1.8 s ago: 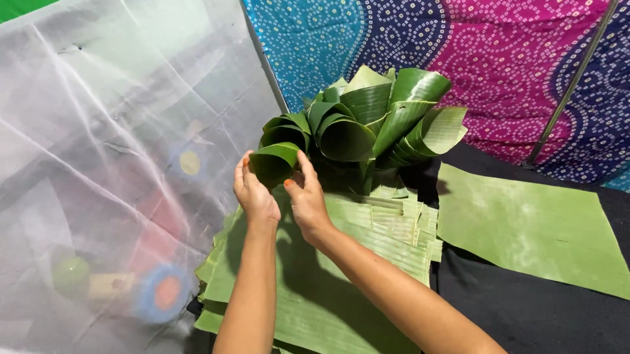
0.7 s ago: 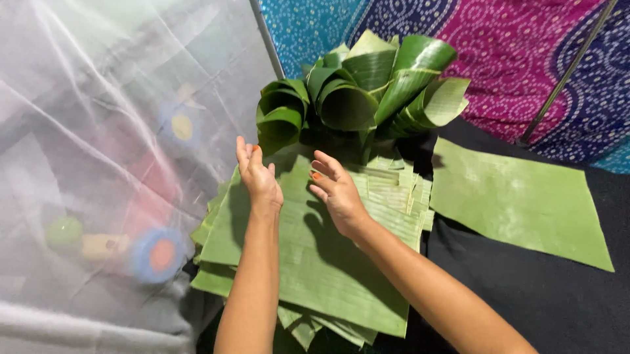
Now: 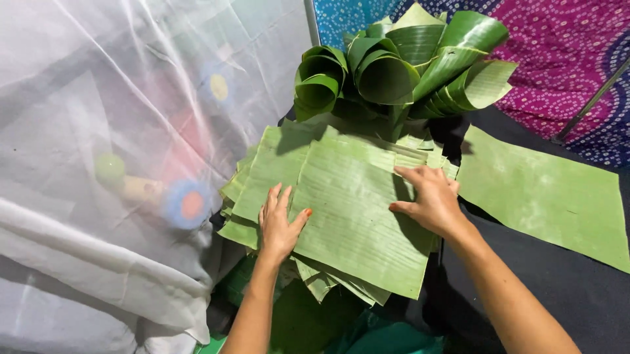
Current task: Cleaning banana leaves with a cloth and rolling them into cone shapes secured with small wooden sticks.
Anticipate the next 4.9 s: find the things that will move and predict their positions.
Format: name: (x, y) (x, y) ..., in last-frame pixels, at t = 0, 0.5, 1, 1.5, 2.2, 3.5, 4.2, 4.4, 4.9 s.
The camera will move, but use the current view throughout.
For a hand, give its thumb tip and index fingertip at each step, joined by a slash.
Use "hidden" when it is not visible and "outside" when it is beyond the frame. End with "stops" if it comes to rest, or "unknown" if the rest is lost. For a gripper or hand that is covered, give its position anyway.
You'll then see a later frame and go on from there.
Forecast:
green banana leaf piece: (360, 214) (375, 217) (438, 247) (557, 281) (596, 298) (579, 308) outside (606, 293) (573, 282)
white checkered cloth: hidden outside outside outside outside (585, 252) outside (566, 296) (508, 257)
left hand: (310, 212)/(290, 189) (311, 226)/(288, 200) (350, 228)/(341, 207) (434, 230)/(434, 208) (505, 256)/(511, 243) outside/(588, 353) (499, 263)/(498, 244) (479, 272)/(480, 255) (485, 279)/(482, 262)
right hand: (391, 209)/(395, 169) (433, 202)/(430, 200) (506, 233)/(498, 232) outside outside (562, 262)/(542, 236) outside (548, 305)/(537, 276) (495, 262)/(471, 245)

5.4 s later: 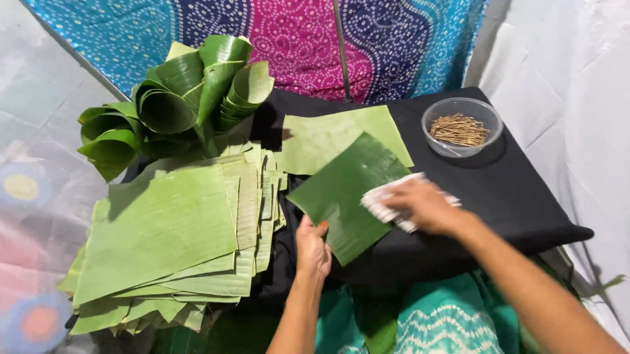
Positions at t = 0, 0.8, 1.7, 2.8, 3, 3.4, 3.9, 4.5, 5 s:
green banana leaf piece: (352, 197) (383, 202) (380, 206) (374, 207) (372, 211) (370, 214) (366, 195) (377, 185) (388, 206)
white checkered cloth: (406, 201) (497, 193) stops
left hand: (326, 222)/(321, 205) (343, 207)/(340, 186) (332, 194)/(343, 187) (324, 189)/(329, 185) (325, 189)/(330, 185) (327, 185)/(328, 184) (322, 183)/(321, 175) (324, 183)/(323, 175) (324, 196)/(327, 184)
right hand: (413, 207)/(383, 206) (404, 196)/(393, 179) (398, 181)/(395, 184) (374, 194)/(375, 195) (381, 196)/(399, 209) (383, 196)/(378, 192) (394, 177)/(396, 174) (400, 178)/(395, 169) (396, 195)/(384, 190)

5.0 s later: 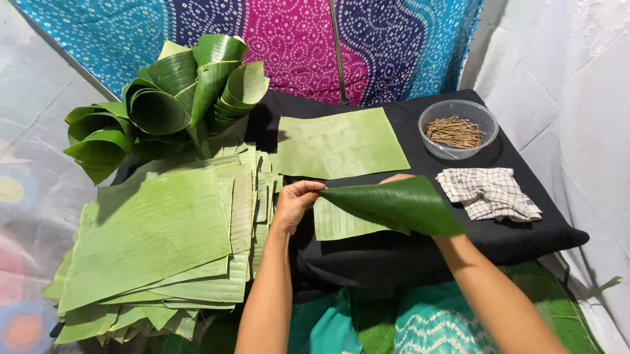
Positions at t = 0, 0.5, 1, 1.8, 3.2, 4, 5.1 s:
green banana leaf piece: (384, 206) (383, 210) (375, 202) (371, 211) (399, 210) (380, 161) (373, 203)
left hand: (320, 196)/(323, 184) (327, 195)/(330, 186) (320, 187)/(320, 178) (347, 245)/(353, 215) (392, 293)/(395, 278) (389, 226)/(376, 227) (376, 232)/(377, 212)
right hand: (392, 195)/(380, 190) (384, 200)/(379, 176) (385, 202)/(382, 191) (348, 181)/(334, 191) (390, 158)/(373, 149) (365, 174)/(370, 158) (365, 207)/(362, 176)

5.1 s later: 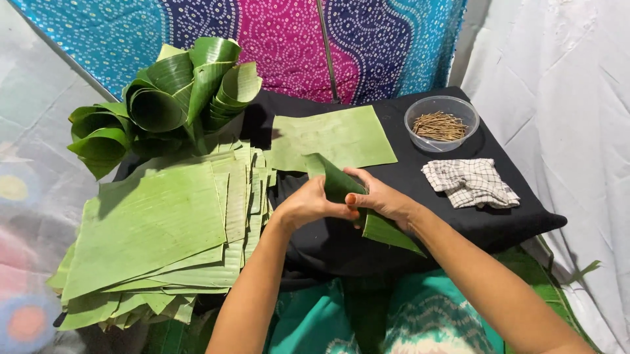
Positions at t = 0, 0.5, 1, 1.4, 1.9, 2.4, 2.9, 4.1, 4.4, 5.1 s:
green banana leaf piece: (352, 195) (330, 189) (318, 188) (315, 189) (321, 185) (317, 180) (312, 185) (320, 183) stops
left hand: (354, 220)/(356, 202) (352, 198)/(343, 190) (342, 204)/(341, 196) (345, 205)/(341, 197) (354, 188)/(341, 191) (343, 183)/(333, 186) (343, 191)/(333, 188) (342, 185)/(331, 184) stops
right hand: (345, 199)/(344, 170) (352, 237)/(340, 184) (355, 216)/(351, 189) (352, 216)/(349, 192) (367, 201)/(363, 188) (428, 128)/(422, 125) (424, 127)/(421, 127) (356, 179)/(352, 173) (357, 183)/(353, 179) (354, 189)/(351, 184)

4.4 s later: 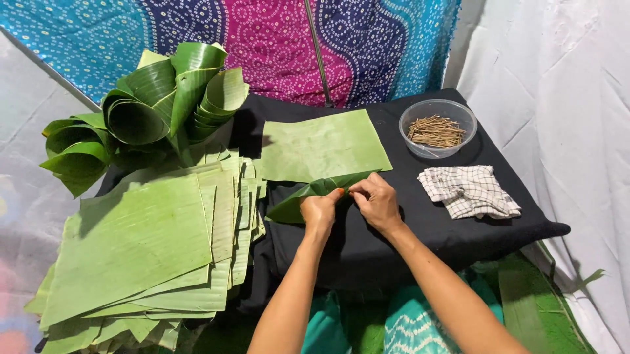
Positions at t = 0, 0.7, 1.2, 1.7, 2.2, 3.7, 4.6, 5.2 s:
green banana leaf piece: (315, 195) (312, 195) (307, 196) (311, 195) (313, 195) (315, 194) (317, 181) (315, 185)
left hand: (343, 193)/(330, 194) (339, 191)/(327, 197) (333, 198)/(325, 204) (339, 194)/(330, 202) (343, 194)/(332, 201) (338, 201)/(326, 201) (325, 197)/(323, 190) (364, 233)/(343, 194)
right hand: (354, 193)/(350, 190) (351, 199)/(348, 194) (350, 200)/(348, 197) (353, 197)/(350, 195) (353, 195)/(351, 192) (354, 206)/(353, 170) (356, 200)/(361, 193) (346, 218)/(349, 208)

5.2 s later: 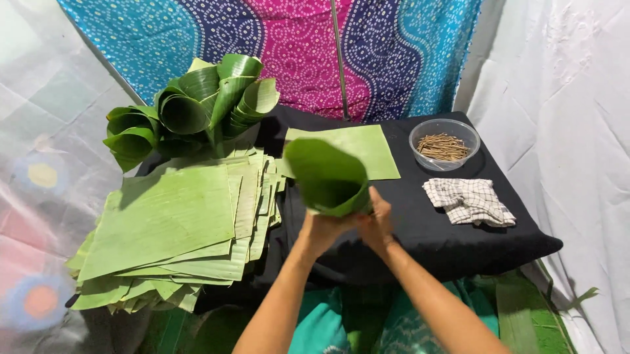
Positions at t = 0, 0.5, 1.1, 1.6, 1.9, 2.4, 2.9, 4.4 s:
green banana leaf piece: (330, 179) (345, 197) (372, 226) (369, 216) (374, 237) (378, 226) (373, 227) (247, 184)
left hand: (369, 223)/(352, 190) (339, 214)/(329, 176) (354, 273)/(359, 225) (329, 231)/(348, 254) (333, 246)/(346, 271) (337, 260)/(356, 266) (310, 262)/(313, 243) (208, 181)/(195, 178)
right hand: (354, 206)/(357, 203) (399, 198)/(382, 165) (373, 250)/(383, 257) (397, 181)/(393, 158) (391, 201)/(379, 189) (392, 194)/(377, 179) (413, 197)/(393, 181) (266, 182)/(257, 159)

